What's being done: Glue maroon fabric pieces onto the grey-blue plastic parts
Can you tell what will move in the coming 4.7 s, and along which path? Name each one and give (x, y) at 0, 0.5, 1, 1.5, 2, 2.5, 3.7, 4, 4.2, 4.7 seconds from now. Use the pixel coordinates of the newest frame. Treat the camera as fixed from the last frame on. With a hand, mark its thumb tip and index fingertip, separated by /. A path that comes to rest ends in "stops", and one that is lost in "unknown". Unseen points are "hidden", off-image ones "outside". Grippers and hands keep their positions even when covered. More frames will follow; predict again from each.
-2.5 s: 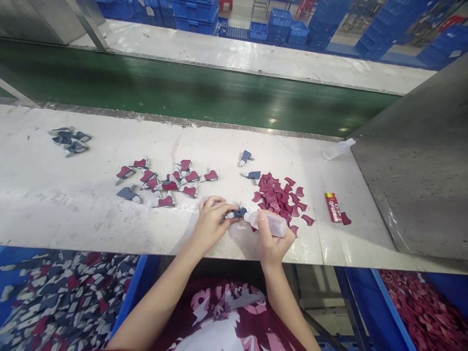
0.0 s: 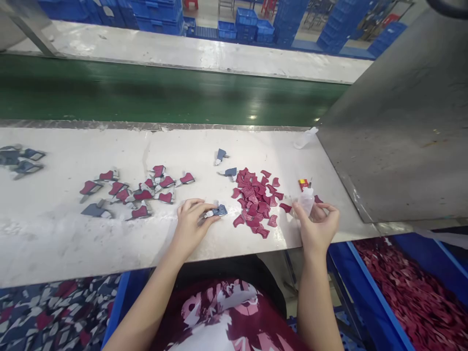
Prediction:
translucent glue bottle: (305, 204) (311, 214) stops
grey-blue plastic part: (218, 211) (217, 210) (223, 211) (230, 214) (231, 214) (234, 218) (237, 220) (233, 215) (228, 210) (237, 191)
maroon fabric piece: hidden hidden hidden (235, 218) (232, 220) (238, 222) (239, 225) (236, 221) (236, 214) (236, 196)
left hand: (217, 216)/(217, 209) (215, 213)/(216, 207) (217, 215)/(219, 205) (223, 220)/(229, 208) (229, 224)/(229, 211) (231, 224)/(234, 214) (234, 227)/(236, 216) (230, 222)/(230, 207) (224, 216)/(229, 207) (208, 145)/(214, 147)
right hand: (295, 205)/(319, 206) (294, 222)/(313, 221) (270, 218)/(271, 217) (234, 220)/(239, 217) (234, 222)/(236, 220) (241, 220)/(242, 208) (245, 219)/(240, 211) (242, 215)/(237, 208) (235, 208)/(229, 204) (244, 189)/(237, 188)

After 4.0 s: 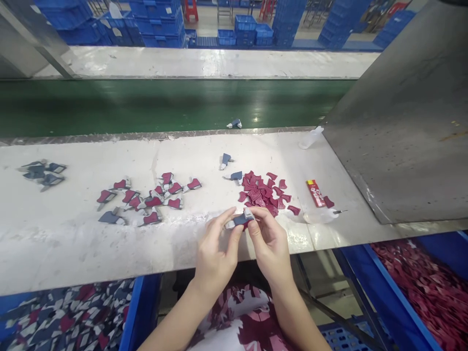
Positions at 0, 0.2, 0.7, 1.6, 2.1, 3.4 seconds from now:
grey-blue plastic part: (241, 219) (235, 214) (244, 196) (266, 199) (245, 211) (233, 213)
maroon fabric piece: (244, 225) (244, 218) (243, 200) (266, 201) (246, 212) (233, 214)
grey-blue plastic part: (235, 125) (235, 125) (235, 125) (227, 189) (222, 198) (222, 198)
left hand: (238, 227)/(238, 212) (232, 221)/(236, 211) (214, 152)/(219, 152) (223, 188)/(233, 186) (242, 221)/(242, 204) (231, 216)/(227, 207)
right hand: (250, 219)/(244, 212) (242, 212)/(236, 208) (250, 193)/(244, 192) (285, 199)/(263, 194) (259, 211)/(248, 205) (235, 214)/(233, 203)

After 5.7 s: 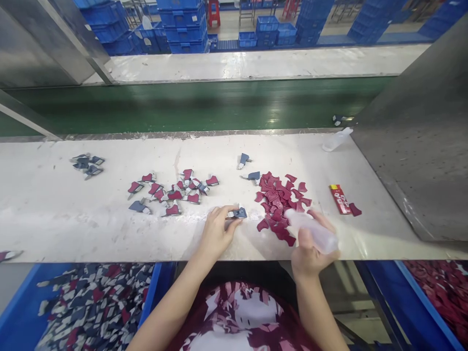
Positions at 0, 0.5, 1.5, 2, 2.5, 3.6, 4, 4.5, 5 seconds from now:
translucent glue bottle: hidden (270, 223) (275, 228) (267, 225) (267, 223) (280, 222) (347, 199) (343, 208) (343, 208)
grey-blue plastic part: (339, 121) (339, 121) (339, 121) (339, 121) (339, 121) (339, 121) (339, 121) (219, 121) (234, 155)
left hand: (239, 219)/(239, 211) (234, 219)/(238, 213) (239, 219)/(239, 213) (237, 218)/(239, 214) (240, 220)/(239, 213) (237, 221)/(238, 214) (209, 138)/(204, 132) (213, 129)/(212, 124) (242, 208)/(239, 194)

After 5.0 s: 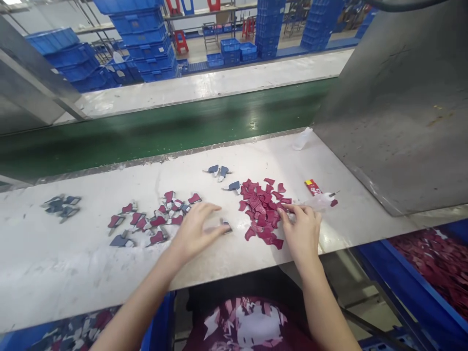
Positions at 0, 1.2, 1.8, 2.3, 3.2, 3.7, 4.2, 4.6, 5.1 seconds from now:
grey-blue plastic part: (225, 226) (236, 230) (236, 230) (238, 234) (245, 237) (249, 236) (249, 237) (244, 233) (244, 230)
maroon fabric piece: hidden (233, 236) (235, 236) (240, 239) hidden hidden hidden (246, 233) (243, 236)
left hand: (226, 222)/(221, 208) (231, 243)/(231, 233) (235, 243)/(232, 234) (235, 243)/(233, 234) (243, 246)/(240, 232) (246, 247)/(245, 235) (248, 245)/(248, 234) (241, 238)/(239, 229) (242, 244)/(241, 225)
right hand: (282, 206)/(283, 206) (238, 234)/(241, 230) (240, 236)/(242, 232) (245, 234)/(241, 222) (248, 239)/(240, 228) (250, 237)/(243, 232) (251, 235)/(245, 232) (247, 251)/(240, 218) (245, 229)/(242, 224)

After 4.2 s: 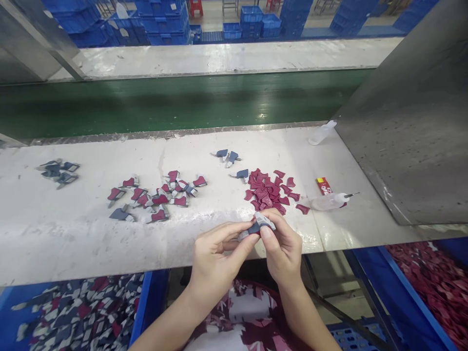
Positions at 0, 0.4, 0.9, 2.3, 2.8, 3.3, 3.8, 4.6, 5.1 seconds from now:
grey-blue plastic part: (256, 227) (251, 222) (250, 220) (257, 240) (250, 235) (245, 226) (250, 223) (247, 220) (240, 219)
maroon fabric piece: hidden (255, 223) (250, 225) (256, 233) (253, 235) (248, 231) (252, 224) (251, 222) (240, 218)
left hand: (256, 235)/(258, 225) (249, 227)/(246, 218) (249, 233)/(250, 215) (248, 235)/(256, 246) (255, 241)/(252, 232) (251, 232)/(245, 221) (252, 232)/(249, 216) (244, 226)/(246, 216) (233, 218)/(236, 212)
right hand: (261, 226)/(254, 222) (256, 241)/(250, 208) (254, 219)/(250, 213) (251, 236)/(260, 241) (255, 236)/(255, 243) (250, 239)/(245, 221) (266, 232)/(248, 220) (245, 220)/(243, 220) (254, 222)/(251, 217)

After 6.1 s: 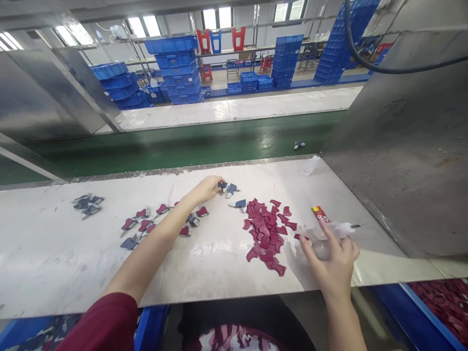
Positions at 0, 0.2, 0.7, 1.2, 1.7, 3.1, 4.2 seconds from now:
translucent glue bottle: (333, 232) (337, 251) (264, 260) (259, 257) (266, 260) (255, 253) (326, 226)
grey-blue plastic part: (222, 185) (224, 206) (228, 244) (229, 245) (229, 245) (228, 245) (224, 247)
grey-blue plastic part: (299, 145) (299, 145) (299, 145) (299, 145) (299, 145) (299, 145) (209, 168)
left hand: (221, 187)/(227, 185) (221, 201)/(226, 200) (226, 249)/(229, 243) (225, 249)/(229, 244) (229, 249)/(229, 243) (229, 250)/(230, 244) (208, 171)/(209, 165)
right hand: (303, 237)/(319, 222) (304, 242)/(333, 236) (249, 253)/(251, 244) (245, 249)/(247, 240) (253, 252)/(253, 245) (245, 248)/(244, 243) (308, 235)/(313, 232)

